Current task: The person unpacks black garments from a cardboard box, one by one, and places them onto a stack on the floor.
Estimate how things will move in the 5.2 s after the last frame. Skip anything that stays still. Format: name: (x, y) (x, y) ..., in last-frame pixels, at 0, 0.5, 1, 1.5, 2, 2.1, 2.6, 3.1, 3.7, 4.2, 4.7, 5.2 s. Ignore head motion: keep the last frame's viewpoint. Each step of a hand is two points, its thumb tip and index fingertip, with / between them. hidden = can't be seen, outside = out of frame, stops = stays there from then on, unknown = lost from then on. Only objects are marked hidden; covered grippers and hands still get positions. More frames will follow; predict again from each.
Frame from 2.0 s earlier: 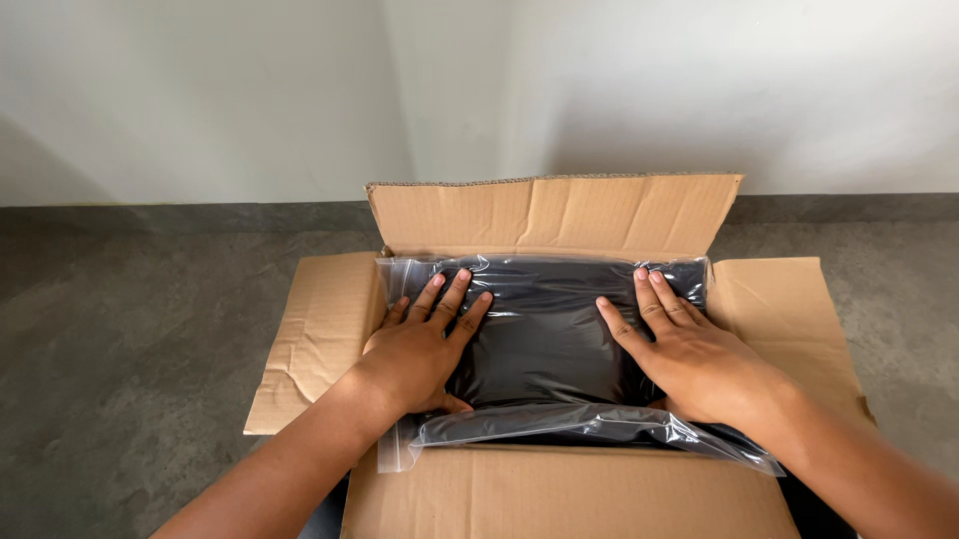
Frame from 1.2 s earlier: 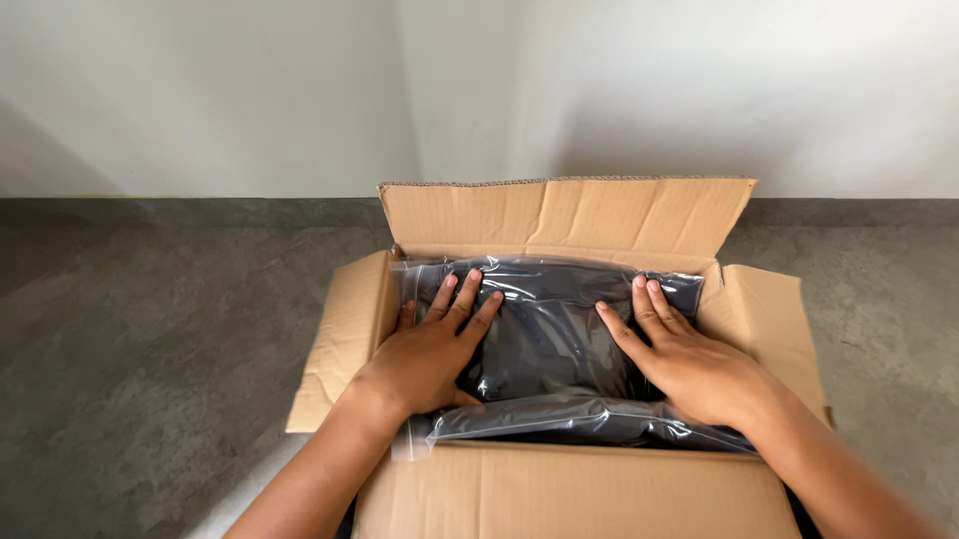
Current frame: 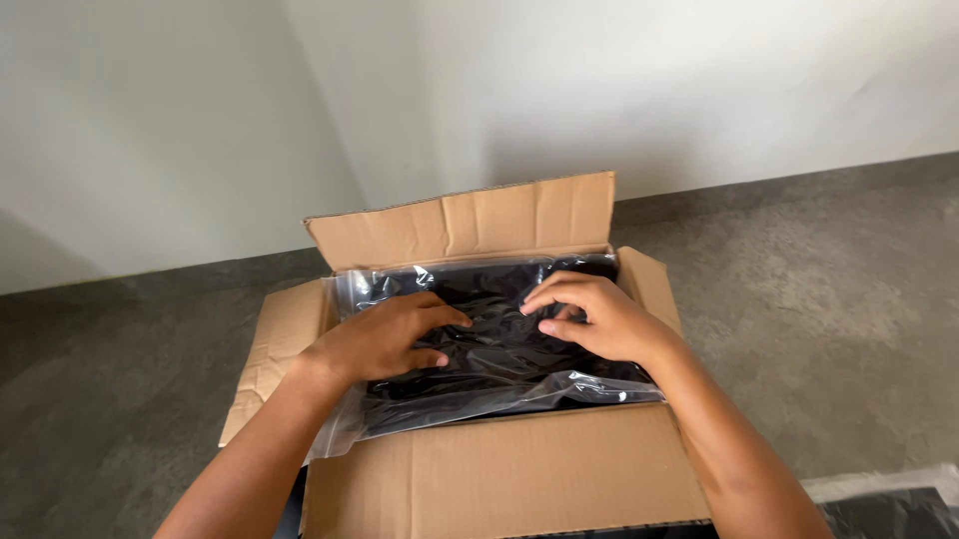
bagged black garment with white label: (887, 509) (887, 509) (887, 509) (887, 509) outside outside outside outside outside outside (786, 347) (471, 303)
left hand: (448, 366)/(462, 327) (523, 355)/(527, 318) (879, 480)/(887, 442) outside (839, 515)/(826, 484) (839, 513)/(820, 501) (910, 530)/(859, 508) outside (904, 525)/(887, 510) outside (627, 261)/(655, 230) (304, 312)/(318, 284)
right hand: (539, 329)/(525, 316) (605, 265)/(599, 253) (880, 367)/(882, 353) outside outside outside outside outside outside outside (923, 434)/(932, 391) (605, 293)/(604, 252)

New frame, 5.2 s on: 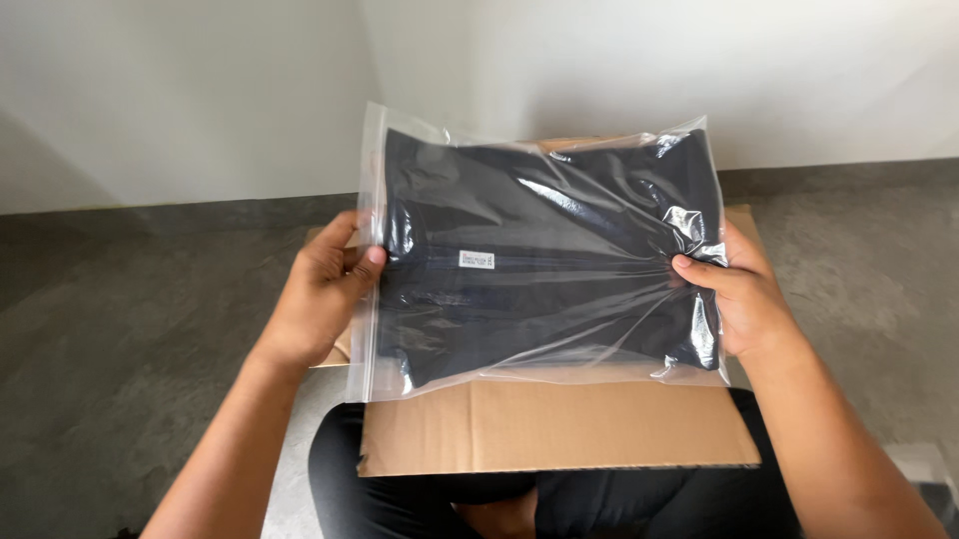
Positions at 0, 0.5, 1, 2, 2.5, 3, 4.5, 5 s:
bagged black garment with white label: (539, 262) (540, 284) (531, 287) (529, 315) (530, 303) (529, 288) (472, 270) (472, 270)
left hand: (385, 252)/(398, 225) (392, 302)/(419, 244) (456, 341)/(470, 258) (432, 315)/(461, 242) (426, 301)/(466, 242) (475, 305)/(482, 259) outside outside/(907, 502)
right hand: (677, 263)/(679, 223) (640, 273)/(666, 188) (587, 338)/(554, 247) (585, 355)/(553, 252) (580, 349)/(553, 251) (591, 321)/(551, 291) outside outside

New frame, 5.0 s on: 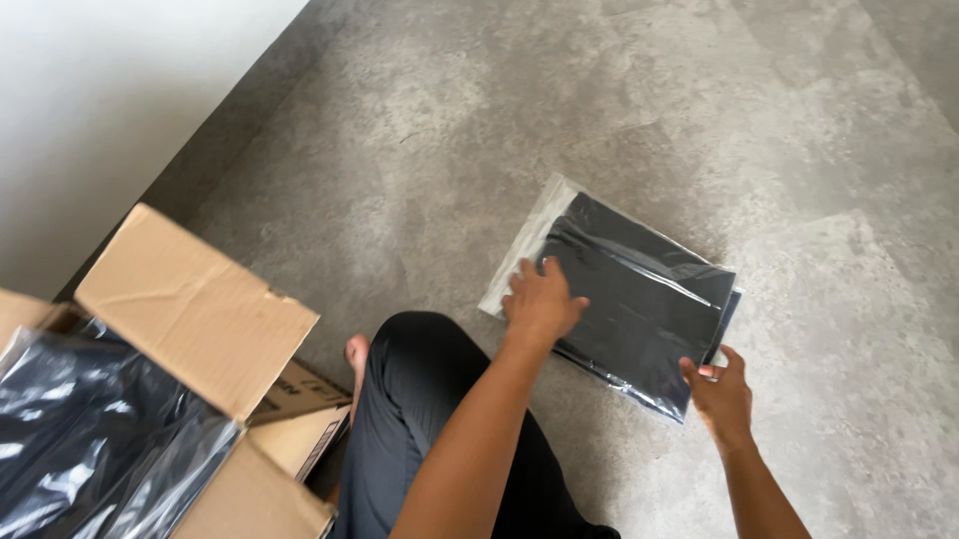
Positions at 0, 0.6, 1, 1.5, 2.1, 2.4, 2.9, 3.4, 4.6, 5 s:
bagged black garment: (626, 299) (640, 309) (630, 312) (629, 317) (627, 332) (631, 335) (631, 334) (628, 334) (625, 329) (638, 328)
left hand: (584, 299)/(549, 264) (527, 284)/(527, 284) (539, 288)/(536, 289) (525, 286)/(522, 289) (528, 293)/(526, 292) (529, 293)/(527, 285) (537, 292)/(537, 294) (535, 294)/(536, 299) (531, 299)/(531, 304) (570, 307)/(558, 308)
right hand: (683, 356)/(723, 349) (710, 376)/(719, 368) (627, 290)/(620, 267) (569, 255)/(570, 212) (580, 253)/(569, 240) (572, 261)/(564, 252) (560, 253)/(562, 250) (561, 243)/(563, 240) (597, 247)/(592, 218) (709, 357)/(749, 353)

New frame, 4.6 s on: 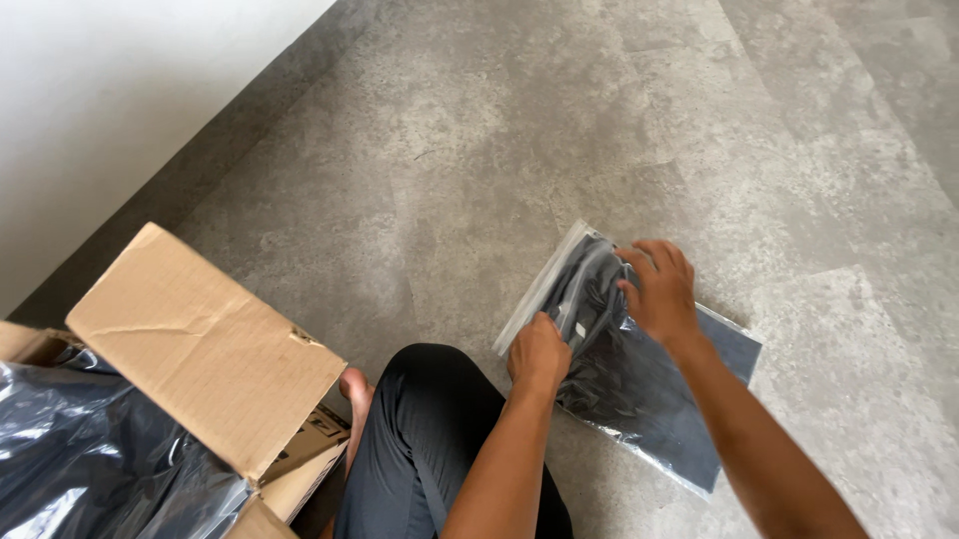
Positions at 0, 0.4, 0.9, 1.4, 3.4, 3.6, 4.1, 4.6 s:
bagged black garment: (647, 374) (655, 373) (649, 369) (650, 369) (640, 245) (563, 187) (121, 323) (70, 498)
left hand: (555, 336)/(553, 341) (595, 348)/(579, 346) (590, 345)/(594, 326) (577, 331)/(578, 316) (478, 371)/(472, 217) (239, 474)/(175, 244) unknown
right hand: (622, 286)/(620, 257) (727, 408)/(765, 406) (720, 426)/(742, 426) (726, 430)/(727, 427) (700, 337)/(714, 307) (648, 249)/(616, 215) (142, 459)/(17, 268) outside

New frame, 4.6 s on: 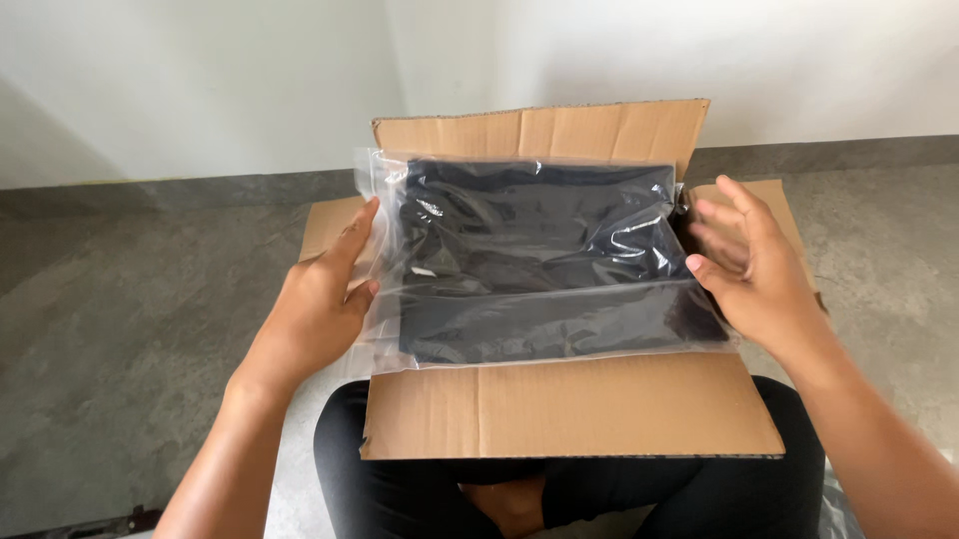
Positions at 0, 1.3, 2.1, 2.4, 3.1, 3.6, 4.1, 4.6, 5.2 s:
bagged black garment: (536, 262) (542, 283) (528, 281) (520, 264) (520, 264) (520, 264) hidden hidden hidden
bagged dark navy garment: (839, 509) (839, 509) (839, 509) (839, 509) (839, 509) (839, 509) outside outside outside
left hand: (366, 283)/(372, 199) (481, 321)/(493, 210) (472, 311)/(499, 228) (471, 303)/(477, 288) outside outside/(906, 489) (849, 502)/(846, 462) (865, 505)/(866, 502) (905, 533)/(880, 522)
right hand: (695, 260)/(716, 181) (611, 330)/(565, 225) (611, 321)/(559, 270) (614, 309)/(575, 297) outside outside outside outside outside

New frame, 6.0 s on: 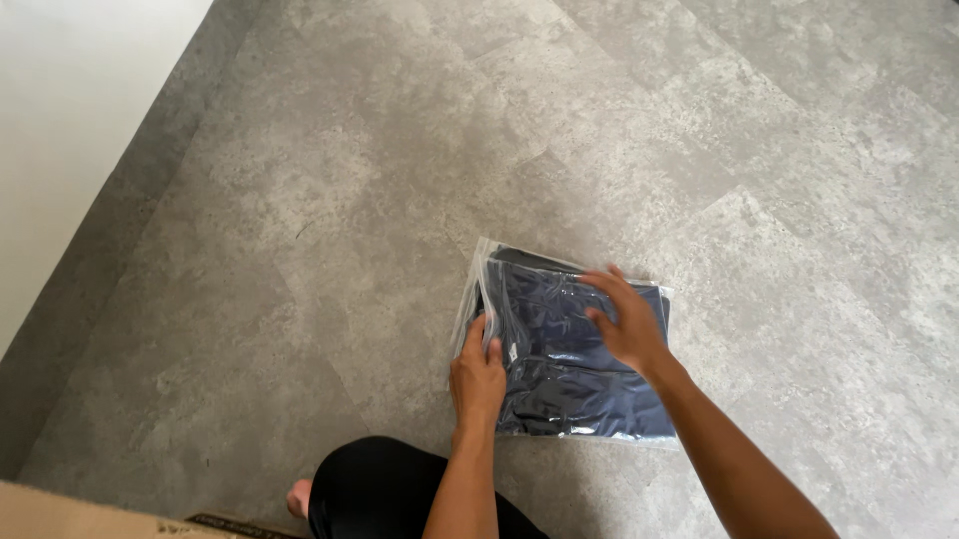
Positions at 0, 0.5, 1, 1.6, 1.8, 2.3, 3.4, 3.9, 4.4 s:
bagged dark navy garment: (577, 352) (564, 351) (573, 340) (595, 346) (600, 345) (596, 352) (601, 371) outside outside
left hand: (491, 344)/(488, 319) (471, 350)/(475, 341) (481, 362)/(470, 341) (493, 359)/(483, 342) (495, 354)/(491, 337) (501, 389)/(474, 345) (496, 386)/(491, 348) outside/(387, 463) unknown
right hand: (586, 311)/(587, 279) (507, 260)/(513, 255) (667, 332)/(685, 321) (655, 366)/(671, 348) (653, 367)/(672, 349) (648, 371)/(669, 350) (673, 363)/(666, 343) unknown

